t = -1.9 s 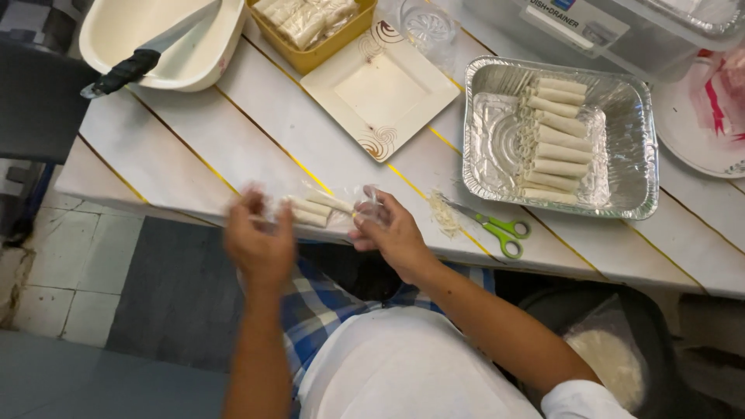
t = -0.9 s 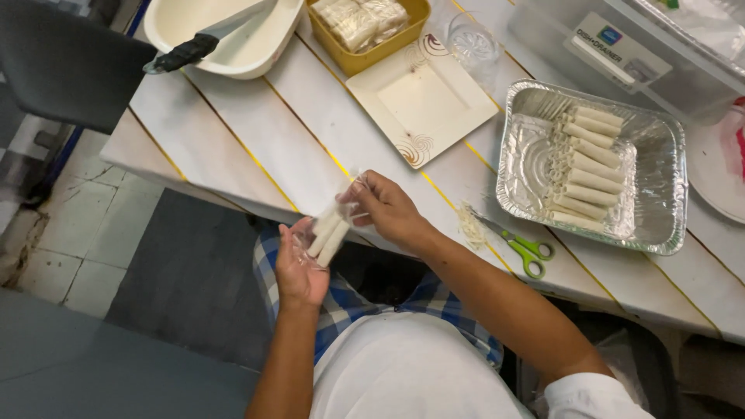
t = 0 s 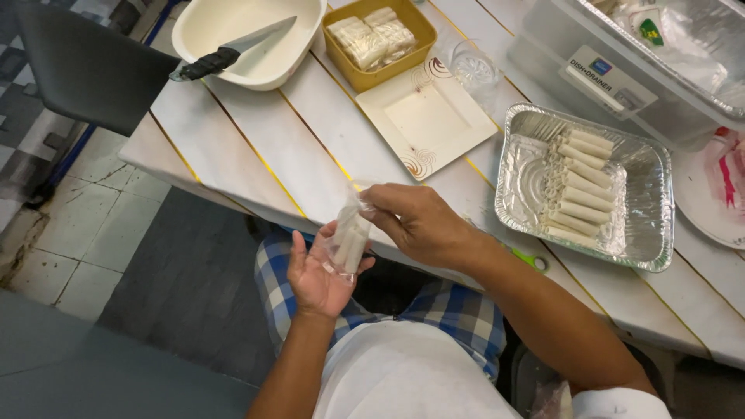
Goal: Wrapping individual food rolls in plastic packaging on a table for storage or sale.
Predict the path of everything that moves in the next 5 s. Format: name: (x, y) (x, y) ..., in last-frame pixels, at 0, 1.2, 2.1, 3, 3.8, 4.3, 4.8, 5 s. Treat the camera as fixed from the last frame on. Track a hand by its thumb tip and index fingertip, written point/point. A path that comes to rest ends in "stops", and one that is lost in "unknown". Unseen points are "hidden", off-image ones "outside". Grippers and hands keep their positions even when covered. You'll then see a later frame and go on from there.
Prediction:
clear plastic bag of rolls: (349, 236) (352, 242) (347, 218) (357, 209) stops
left hand: (291, 234)/(335, 224) (292, 226)/(338, 221) (326, 192)/(332, 192) (332, 194)/(330, 169) (325, 194)/(322, 184) (320, 193)/(314, 181) (336, 205)/(332, 179) (332, 203)/(327, 177)
right hand: (361, 209)/(365, 215) (362, 234)/(366, 240) (400, 201)/(394, 216) (390, 229)/(394, 206) (400, 191)/(397, 189) (401, 216)/(405, 205) (394, 215)/(393, 207) (388, 208)/(394, 205)

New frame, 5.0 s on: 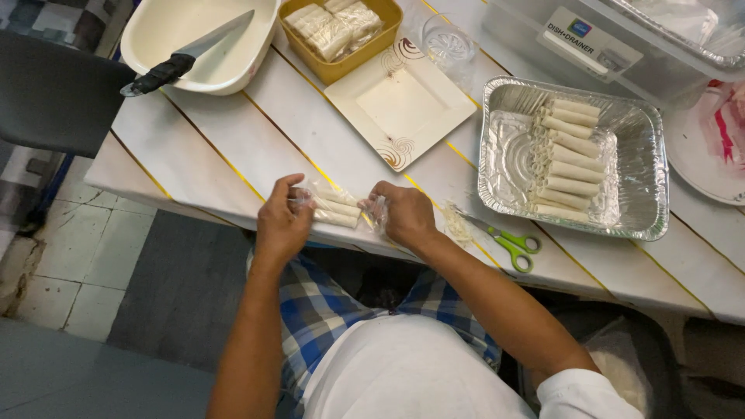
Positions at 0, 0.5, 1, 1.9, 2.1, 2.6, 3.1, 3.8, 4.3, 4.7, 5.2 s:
white spring roll: (575, 158) (575, 158) (575, 158) (575, 158) (575, 158) (575, 158) (575, 158) (575, 158) (575, 158) (579, 147) (585, 145)
left hand: (309, 206)/(301, 180) (296, 197)/(289, 187) (299, 193)/(289, 182) unknown
right hand: (368, 205)/(374, 201) (390, 187)/(385, 193) (425, 202)/(426, 188) (655, 201)/(660, 190) (651, 196)/(655, 180) (663, 162)/(659, 149) (644, 137)/(633, 128) (634, 147)/(624, 140) (626, 149)/(624, 141) (633, 146)/(630, 136) (631, 149)/(632, 137)

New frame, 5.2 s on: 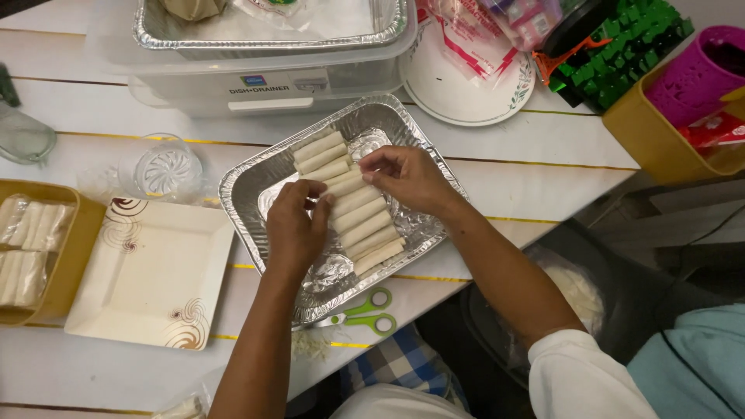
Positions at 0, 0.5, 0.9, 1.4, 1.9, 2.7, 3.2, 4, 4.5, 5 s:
clear plastic bag of rolls: (186, 406) (186, 406) (186, 406) (186, 406) (184, 418) outside outside outside outside outside
white spring roll: (345, 182) (345, 175) (326, 244) (289, 360) (250, 383) (227, 386) (240, 381) (212, 405) (214, 403) (190, 418)
left hand: (328, 199)/(323, 189) (320, 185)/(314, 181) (281, 270)/(274, 253) outside outside outside outside outside outside outside
right hand: (366, 181)/(361, 167) (356, 188)/(349, 163) (334, 268)/(322, 242) (285, 386)/(279, 366) (245, 409)/(240, 389) (217, 416)/(217, 396) (235, 409)/(235, 392) outside/(204, 415) outside/(208, 409) outside/(198, 401)

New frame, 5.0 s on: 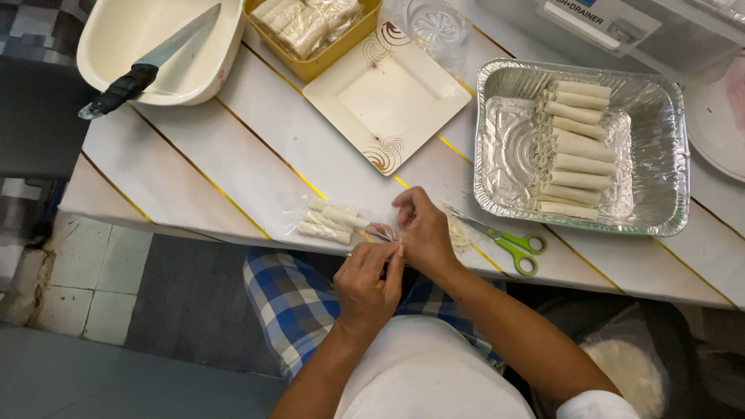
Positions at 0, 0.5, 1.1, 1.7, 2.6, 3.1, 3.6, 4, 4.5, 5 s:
clear plastic bag of rolls: (333, 222) (330, 224) (319, 228) (312, 230) (302, 230) (318, 225) (318, 228) stops
white spring roll: (347, 218) (335, 216) (325, 220) (314, 221) (301, 222) (316, 220) (315, 221) stops
left hand: (401, 245)/(402, 247) (402, 252)/(402, 253) (390, 253)/(387, 251) (389, 256)/(388, 259) (306, 242)/(305, 252) (321, 241)/(318, 253) (316, 246)/(319, 251) (313, 249)/(317, 252) (313, 248)/(318, 254) (307, 253)/(311, 256)
right hand: (385, 221)/(392, 203) (365, 225)/(368, 215) (355, 234)/(357, 216) (355, 229)/(355, 215) (359, 227)/(354, 223) (401, 240)/(393, 221) (682, 120)/(680, 104) (551, 121)/(570, 98) (566, 112)/(562, 106) (638, 82)/(637, 70)

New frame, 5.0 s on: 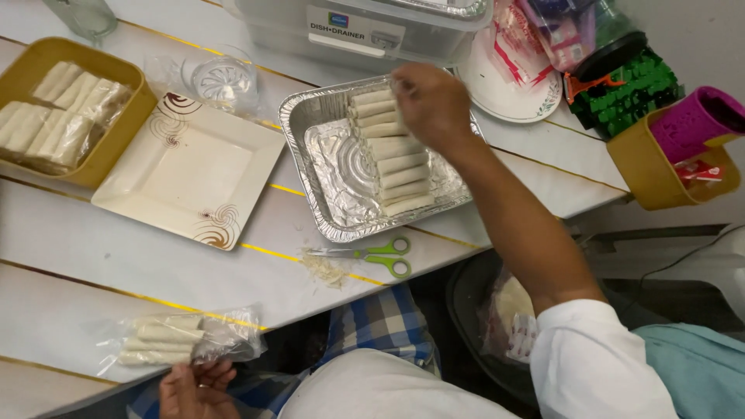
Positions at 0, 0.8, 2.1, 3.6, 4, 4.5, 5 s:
clear plastic bag of rolls: (175, 339) (157, 341) (160, 342) (148, 344) (154, 342) (151, 349) (141, 352)
white spring roll: hidden (294, 327) (299, 307) (257, 312) (256, 318) (218, 318) (224, 307)
left hand: (177, 369)/(188, 366) (262, 352)/(264, 327) (258, 340)/(228, 346) (238, 334)/(207, 334) (233, 329)/(225, 331) (230, 340)/(226, 342) (228, 331)/(228, 340)
right hand: (398, 86)/(393, 76) (295, 308)/(289, 299) (301, 322)/(303, 302) (245, 322)/(253, 312) (245, 329)/(248, 320) (226, 329)/(225, 315) (227, 326)/(214, 301)

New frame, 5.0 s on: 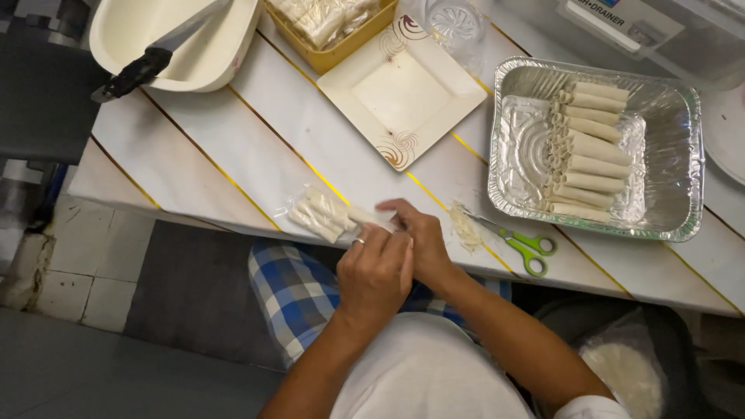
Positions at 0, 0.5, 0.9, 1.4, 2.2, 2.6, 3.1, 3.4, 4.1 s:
clear plastic bag of rolls: (328, 216) (330, 218) (333, 219) (328, 224) (343, 257) (345, 259) (339, 257) (329, 259) (337, 235)
white spring roll: (369, 219) (363, 218) (355, 217) (364, 233) (378, 257) (384, 251) (368, 257) (354, 265) hidden
left hand: (408, 236)/(404, 242) (406, 240)/(401, 242) (406, 244)/(400, 243) (290, 248)/(312, 248) (311, 251)/(321, 238) (309, 249)/(322, 238) (302, 253)/(320, 234) (301, 255)/(314, 230) (337, 249)/(336, 232)
right hand: (381, 234)/(382, 208) (376, 235)/(372, 214) (358, 231)/(356, 211) (344, 230)/(346, 221) (389, 240)/(392, 246) (396, 228)/(398, 244) (380, 231)/(382, 247) (365, 242)/(360, 252) (366, 200)/(359, 195)

